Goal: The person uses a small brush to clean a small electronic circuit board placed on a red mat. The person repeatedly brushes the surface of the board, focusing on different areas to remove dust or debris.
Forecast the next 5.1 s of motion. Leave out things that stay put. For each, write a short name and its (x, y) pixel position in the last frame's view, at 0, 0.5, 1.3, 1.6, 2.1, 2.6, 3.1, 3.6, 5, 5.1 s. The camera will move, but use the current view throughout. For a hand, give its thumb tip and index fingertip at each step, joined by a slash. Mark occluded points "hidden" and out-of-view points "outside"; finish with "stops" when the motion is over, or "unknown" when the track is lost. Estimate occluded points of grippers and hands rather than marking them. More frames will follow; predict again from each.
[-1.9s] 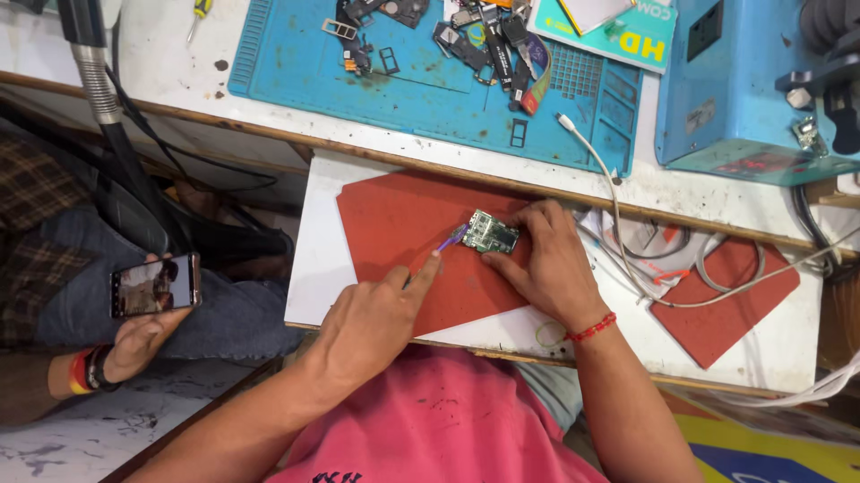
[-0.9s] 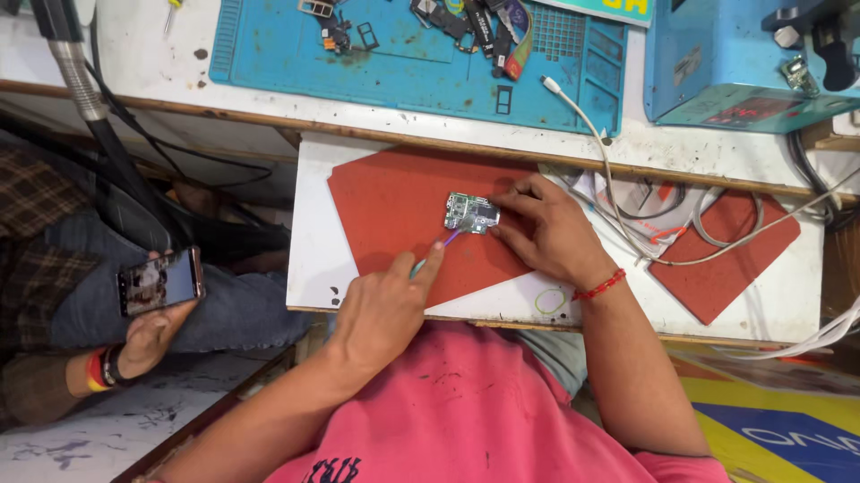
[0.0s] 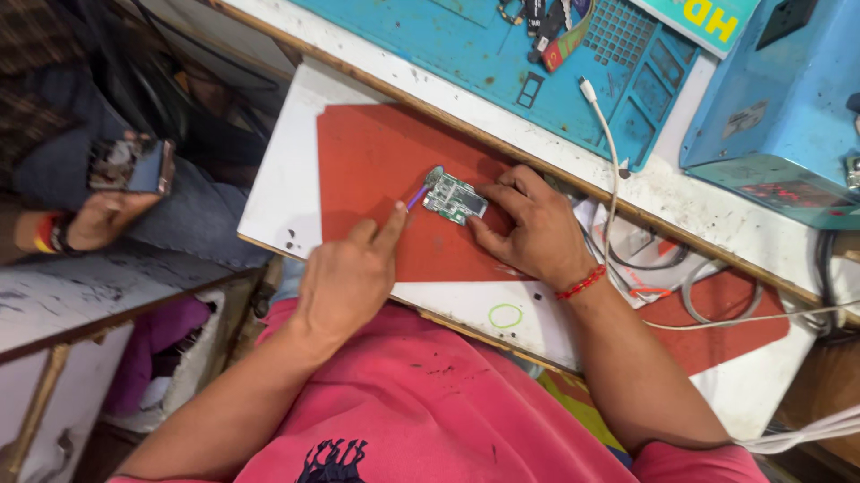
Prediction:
small purple toothbrush: (413, 203) (424, 205) (418, 204) (412, 192) (412, 228) (435, 235) (438, 234) (437, 230) (422, 224) (421, 198)
left hand: (385, 253)/(404, 213) (390, 255)/(412, 213) (381, 254)/(400, 210) (378, 236)/(394, 190) (377, 260)/(396, 214) (388, 263)/(413, 221) (393, 267)/(414, 226) (394, 266)/(415, 221) (377, 256)/(405, 212) (377, 249)/(401, 201)

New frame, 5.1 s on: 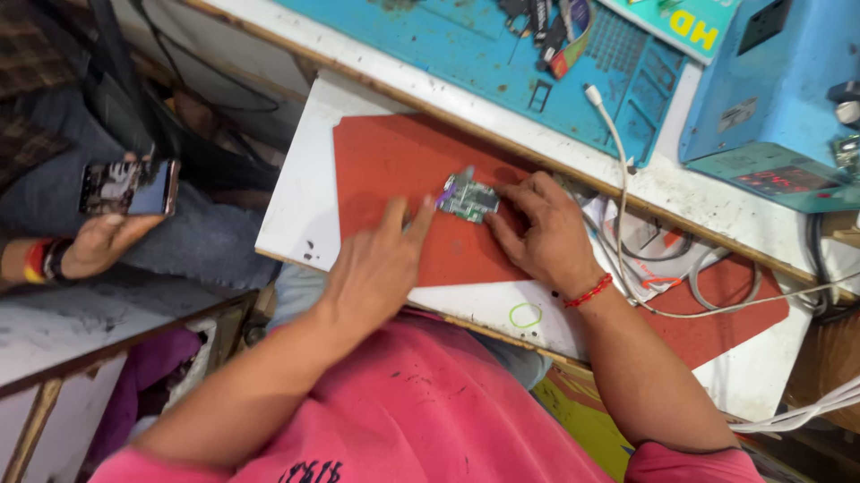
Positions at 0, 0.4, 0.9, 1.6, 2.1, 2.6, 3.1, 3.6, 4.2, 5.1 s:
small purple toothbrush: (442, 200) (420, 208) (447, 213) (414, 202) (434, 201) (458, 197) (448, 231) (437, 211) (442, 221) (437, 191)
left hand: (400, 252)/(422, 203) (385, 250)/(403, 201) (408, 257)/(431, 209) (377, 258)/(403, 209) (400, 258)/(424, 209) (418, 254)/(438, 207) (406, 270)/(430, 224) (402, 254)/(427, 214) (394, 257)/(422, 209) (398, 251)/(422, 205)

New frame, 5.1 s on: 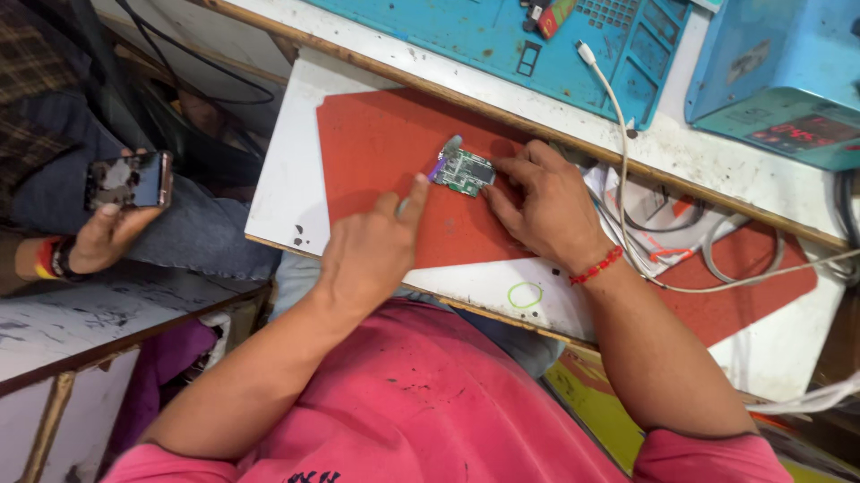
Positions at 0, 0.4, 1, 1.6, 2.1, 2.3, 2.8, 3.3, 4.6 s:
small purple toothbrush: (434, 172) (436, 186) (442, 196) (437, 192) (433, 192) (436, 204) (419, 184) (436, 179) (482, 198)
small green circuit board: (464, 170) (464, 169) (463, 171) (463, 172) (461, 169) (460, 170) (456, 175) (457, 172) (454, 187)
left hand: (398, 234)/(420, 187) (399, 237)/(423, 187) (401, 244)/(422, 196) (400, 243)/(426, 197) (393, 236)/(420, 191) (389, 248)/(416, 199) (380, 242)/(402, 188) (396, 231)/(420, 186) (437, 211)/(434, 156)
right hand: (488, 192)/(497, 168) (489, 189)/(497, 163) (490, 195)/(496, 168) (494, 193)/(494, 165) (492, 193)/(493, 165) (492, 192)/(493, 166) (488, 195)/(489, 169) (483, 199)/(487, 167) (502, 258)/(488, 205)

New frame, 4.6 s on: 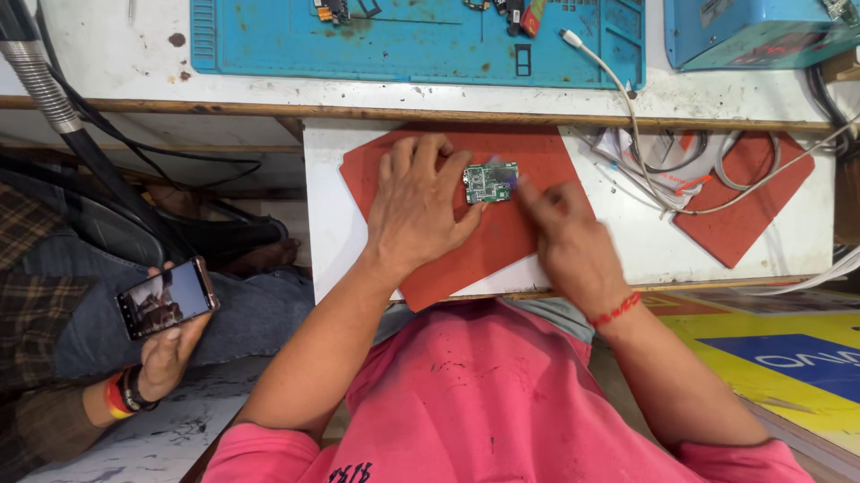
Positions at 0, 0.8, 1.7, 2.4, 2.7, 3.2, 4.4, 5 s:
small purple toothbrush: (511, 181) (497, 190) (490, 198) (485, 194) (477, 183) (505, 177) (510, 161) (501, 181)
right hand: (548, 227)/(519, 185) (532, 226)/(500, 181) (543, 236)/(507, 190) (531, 217)/(495, 186) (527, 225)/(492, 185) (541, 216)/(503, 175) (540, 211)/(507, 173) (546, 220)/(508, 179)

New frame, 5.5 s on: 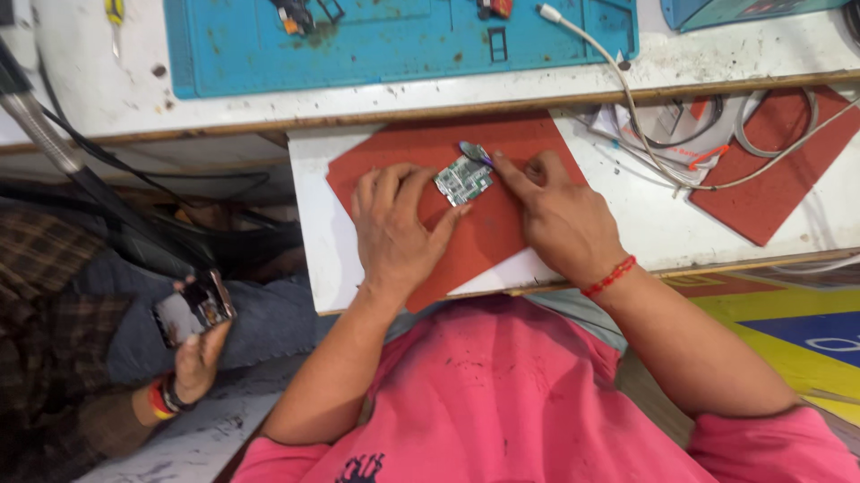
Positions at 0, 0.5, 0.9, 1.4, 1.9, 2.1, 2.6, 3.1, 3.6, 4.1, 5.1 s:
small purple toothbrush: (485, 160) (460, 179) (486, 178) (490, 158) (489, 182) (493, 163) (472, 182) (462, 201) (473, 199) (480, 209) (479, 181)
right hand: (528, 215)/(487, 175) (519, 215)/(477, 179) (531, 218)/(490, 174) (529, 213)/(486, 171) (544, 220)/(504, 178) (535, 218)/(495, 175) (522, 212)/(482, 172) (527, 221)/(484, 182) (527, 219)/(485, 186) (526, 239)/(482, 193) (522, 215)/(481, 178)

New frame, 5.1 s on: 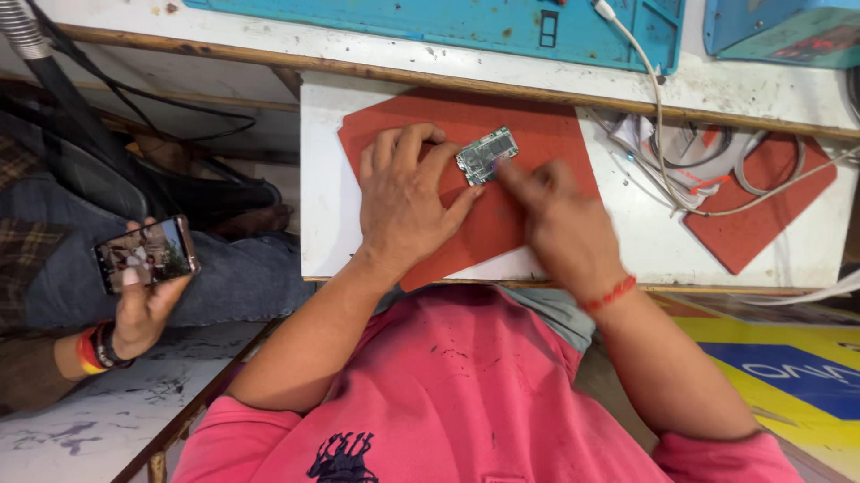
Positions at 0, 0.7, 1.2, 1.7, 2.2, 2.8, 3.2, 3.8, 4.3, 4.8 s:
small purple toothbrush: (494, 164) (489, 163) (511, 161) (506, 148) (486, 170) (510, 155) (512, 155) (484, 165) (474, 174) (478, 176)
left hand: (473, 193)/(454, 149) (476, 194)/(454, 149) (473, 194)/(453, 149) (473, 196)/(451, 159) (474, 197)/(452, 155) (474, 193)/(456, 149) (473, 192)/(452, 149) (476, 183)/(467, 127) (467, 184)/(457, 131) (464, 188)/(455, 135)
right hand: (532, 205)/(497, 161) (529, 211)/(493, 170) (538, 211)/(505, 162) (541, 198)/(513, 152) (536, 200)/(505, 157) (547, 209)/(515, 164) (539, 213)/(507, 168) (530, 189)/(500, 153) (528, 205)/(494, 166) (529, 207)/(495, 165)

